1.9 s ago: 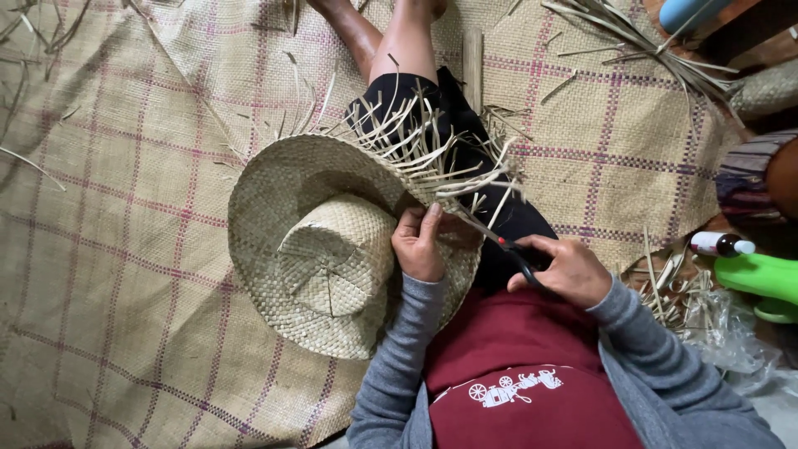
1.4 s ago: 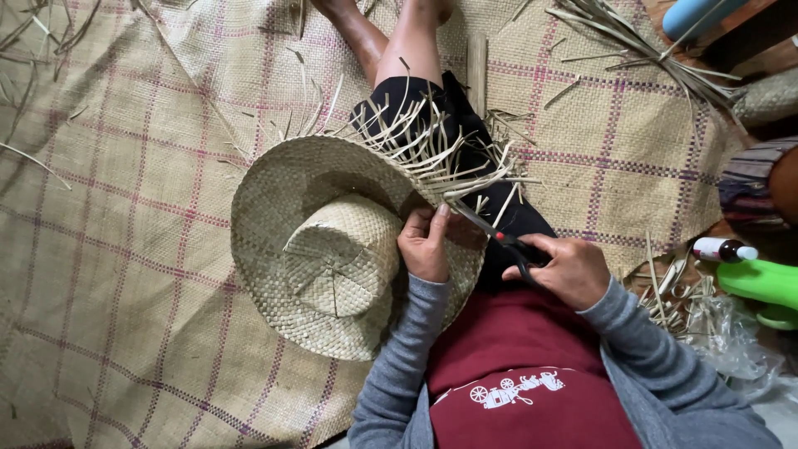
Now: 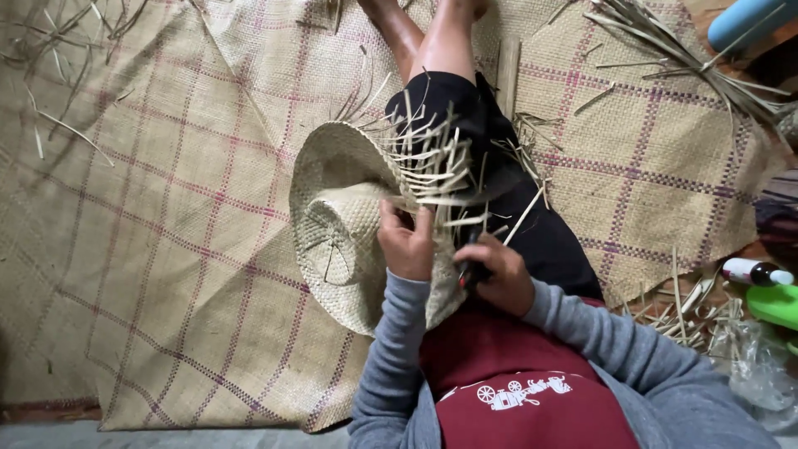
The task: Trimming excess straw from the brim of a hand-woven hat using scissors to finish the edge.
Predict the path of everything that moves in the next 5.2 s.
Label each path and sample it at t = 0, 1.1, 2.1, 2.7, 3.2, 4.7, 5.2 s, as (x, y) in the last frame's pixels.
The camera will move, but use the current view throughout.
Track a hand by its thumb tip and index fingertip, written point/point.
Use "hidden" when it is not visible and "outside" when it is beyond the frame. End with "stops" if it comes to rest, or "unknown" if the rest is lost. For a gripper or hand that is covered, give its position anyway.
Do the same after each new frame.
black-handled scissors: (469, 264) (531, 252) (523, 251) (526, 248) stops
left hand: (427, 208)/(416, 203) (446, 208)/(436, 214) (445, 216)/(438, 216) (442, 213)/(438, 211) (444, 210)/(439, 211) stops
right hand: (465, 275)/(455, 252) (535, 289)/(544, 250) (527, 281)/(534, 249) (530, 280)/(540, 247) (528, 280)/(535, 250) stops

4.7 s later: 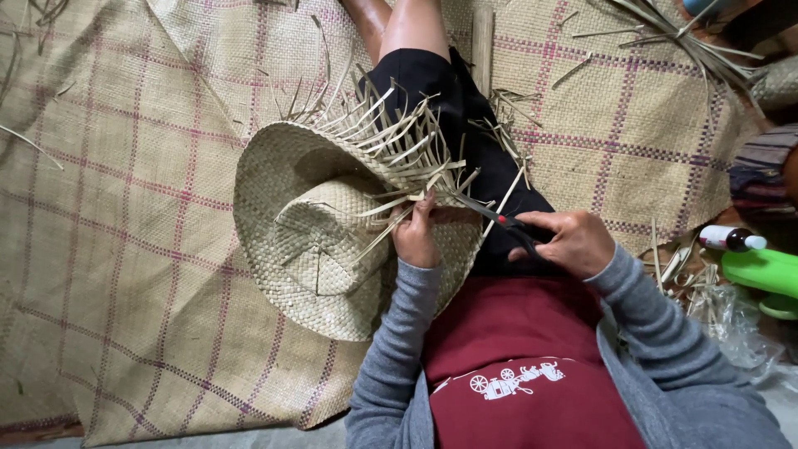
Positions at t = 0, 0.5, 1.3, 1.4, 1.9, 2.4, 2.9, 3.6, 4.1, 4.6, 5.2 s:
black-handled scissors: (507, 223) (509, 224) (508, 224) (508, 223) (507, 223) (506, 224) (506, 224) (523, 210) (510, 220) stops
left hand: (425, 193)/(419, 199) (428, 189)/(420, 195) (429, 199)/(418, 201) (428, 199)/(418, 200) (430, 200)/(420, 199) (431, 199)/(421, 199) (427, 196)/(417, 198) (425, 202)/(420, 201) (401, 192)/(414, 186) (446, 192)/(429, 189) (440, 192)/(426, 189)
right hand: (516, 257)/(518, 224) (516, 257)/(519, 227) (512, 259)/(516, 225) (512, 258)/(515, 224) (514, 258)/(517, 226) (515, 262)/(513, 230) (514, 259)/(514, 232) (524, 252)/(530, 210) (517, 253)/(523, 215) stops

